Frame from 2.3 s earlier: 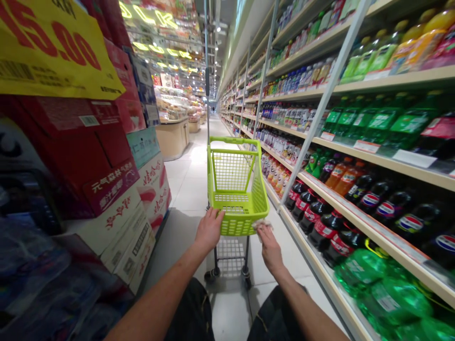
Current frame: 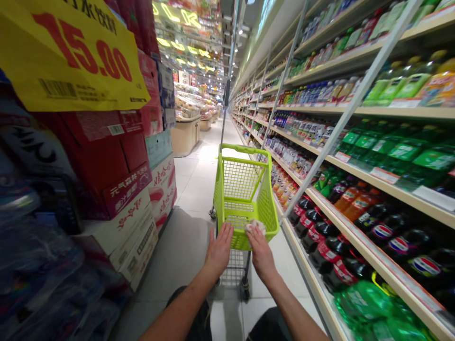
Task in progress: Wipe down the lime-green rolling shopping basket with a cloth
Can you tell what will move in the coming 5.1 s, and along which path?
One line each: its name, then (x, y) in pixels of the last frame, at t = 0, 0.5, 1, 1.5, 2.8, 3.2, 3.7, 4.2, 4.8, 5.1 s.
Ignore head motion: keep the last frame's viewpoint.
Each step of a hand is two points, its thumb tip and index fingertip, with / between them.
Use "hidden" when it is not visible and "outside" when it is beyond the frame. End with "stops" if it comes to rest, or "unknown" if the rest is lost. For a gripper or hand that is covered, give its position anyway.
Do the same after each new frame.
lime-green rolling shopping basket: (244, 200) (244, 201) (243, 198) (244, 199) (247, 197) (246, 197) (263, 199) (274, 206) (285, 218) (289, 225)
small whitish cloth: (255, 227) (268, 226) (266, 225) (272, 226) (265, 226) (266, 226) (284, 230) (290, 239) (307, 257) (304, 260)
left hand: (222, 245)/(233, 229) (221, 245)/(233, 228) (222, 243)/(232, 227) (222, 244)/(230, 226) (233, 242)/(238, 225) (235, 243)/(238, 227) (244, 242)/(253, 232) (249, 239)/(259, 232) (260, 254)/(273, 244) (258, 246)/(268, 235)
right hand: (259, 245)/(249, 232) (275, 241)/(264, 227) (268, 242)/(259, 228) (270, 243)/(262, 227) (264, 239)/(256, 227) (268, 233)/(262, 225) (289, 244)/(280, 230) (294, 255)/(287, 238) (300, 271)/(297, 251) (299, 280)/(291, 259)

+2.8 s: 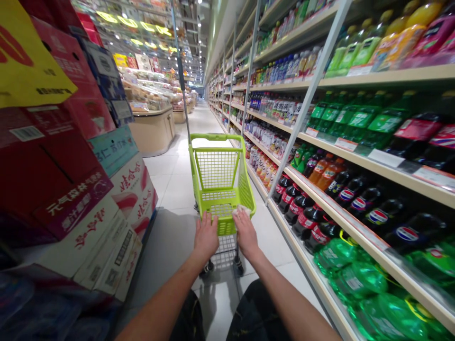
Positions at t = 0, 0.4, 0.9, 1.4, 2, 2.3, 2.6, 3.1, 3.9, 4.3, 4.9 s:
lime-green rolling shopping basket: (221, 187) (220, 187) (239, 186) (250, 190) (259, 201) (263, 206) (266, 208) (267, 210) (269, 210) (271, 210) (267, 209)
small whitish cloth: (242, 211) (243, 212) (261, 211) (266, 219) (281, 232) (278, 236) (257, 231) (270, 235) (290, 239) (299, 241) (275, 240)
left hand: (211, 233)/(216, 216) (213, 234)/(216, 218) (224, 231)/(232, 219) (228, 226)/(238, 218) (239, 239)/(250, 226) (236, 232)/(245, 220) (237, 237)/(249, 223) (232, 235)/(243, 220) (241, 241)/(255, 229) (243, 245)/(259, 235) (236, 241)/(247, 229)
right hand: (242, 224)/(233, 214) (246, 217)/(239, 211) (266, 224)/(256, 212) (270, 233)/(263, 219) (276, 245)/(272, 229) (275, 254)/(267, 237) (261, 251)/(254, 235) (268, 252)/(260, 237) (284, 257)/(277, 239) (294, 259)/(287, 241) (279, 258)/(271, 241)

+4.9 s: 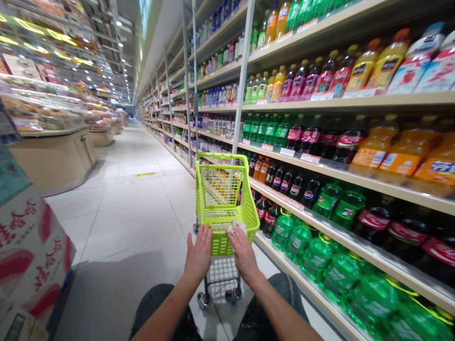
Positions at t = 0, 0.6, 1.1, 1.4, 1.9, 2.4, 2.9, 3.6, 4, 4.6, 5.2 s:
lime-green rolling shopping basket: (225, 205) (218, 206) (218, 207) (220, 207) (220, 208) (216, 209) (214, 213) (212, 218) stops
small whitish cloth: (237, 228) (254, 221) (245, 227) (258, 223) (255, 233) (246, 218) (246, 216) (248, 214) (215, 209) (209, 205) (230, 211)
left hand: (204, 245)/(212, 230) (207, 248)/(214, 231) (210, 252)/(216, 236) (235, 255)/(237, 239) (211, 224)/(220, 210) (200, 222)/(209, 205) (195, 225)/(201, 207) (185, 222)/(189, 204) (155, 211)/(159, 190) (166, 215)/(171, 193) (189, 222)/(197, 205)
right hand: (244, 241)/(234, 230) (252, 238)/(245, 224) (251, 237)/(247, 223) (262, 231)/(256, 220) (261, 248)/(252, 231) (250, 232)/(242, 218) (251, 229)/(243, 215) (247, 224)/(240, 212) (214, 218)/(208, 205) (209, 217)/(200, 204) (238, 225)/(229, 213)

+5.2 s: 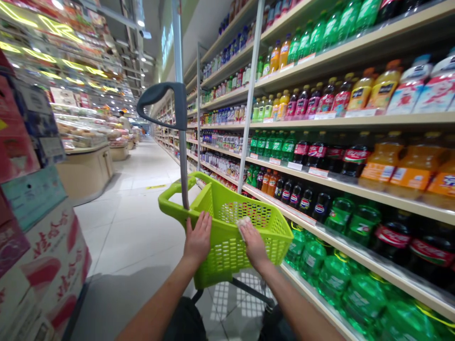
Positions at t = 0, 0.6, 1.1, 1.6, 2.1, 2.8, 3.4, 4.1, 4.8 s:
small whitish cloth: (243, 224) (291, 234) (277, 232) (249, 227) (206, 216) (197, 214) (187, 185) (203, 209) (211, 256)
left hand: (206, 234)/(213, 218) (207, 235)/(213, 217) (209, 236)/(213, 217) (212, 238)/(217, 219) (181, 228)/(187, 208) (185, 230)/(191, 210) (183, 233)/(190, 210) (181, 237)/(190, 214) (183, 260)/(191, 236)
right hand: (251, 238)/(242, 227) (286, 244)/(279, 231) (277, 244)/(270, 229) (258, 244)/(249, 229) (209, 235)/(198, 219) (203, 222)/(191, 211) (196, 191)/(182, 186) (203, 220)/(193, 213) (210, 263)/(200, 257)

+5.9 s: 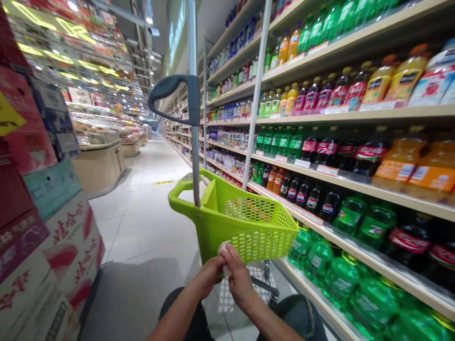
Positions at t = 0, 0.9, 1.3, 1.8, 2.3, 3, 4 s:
small whitish cloth: (225, 254) (245, 248) (258, 254) (268, 237) (287, 230) (277, 236) (247, 237)
left hand: (229, 255)/(232, 259) (229, 235)/(233, 221) (237, 239)/(242, 224) (244, 241)/(250, 226) (250, 243)/(255, 228) (246, 246)/(251, 231) (220, 248)/(227, 233)
right hand: (229, 270)/(220, 249) (248, 251)/(240, 243) (263, 254)/(253, 245) (274, 247)/(265, 237) (293, 246)/(284, 233) (286, 251)/(275, 235) (254, 245)/(243, 234)

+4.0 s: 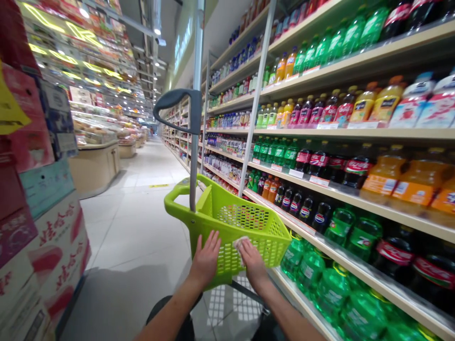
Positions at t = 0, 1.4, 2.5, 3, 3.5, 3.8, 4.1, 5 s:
lime-green rolling shopping basket: (231, 230) (231, 232) (214, 224) (209, 214) (223, 210) (232, 220) (230, 222) (233, 214)
small whitish cloth: (241, 243) (186, 215) (173, 182) (188, 177) (189, 187) (189, 144) (184, 151) (221, 210)
left hand: (213, 254)/(221, 239) (172, 253)/(178, 232) (192, 220)/(188, 204) (203, 209)/(197, 197) (203, 210)/(197, 197) (195, 214)/(192, 202) (184, 216)/(186, 200) (196, 210)/(193, 199)
right hand: (247, 252)/(237, 240) (190, 233)/(181, 224) (186, 190)/(172, 190) (200, 185)/(199, 180) (207, 184)/(192, 185) (202, 160)/(189, 154) (198, 165)/(184, 161) (225, 223)/(216, 214)

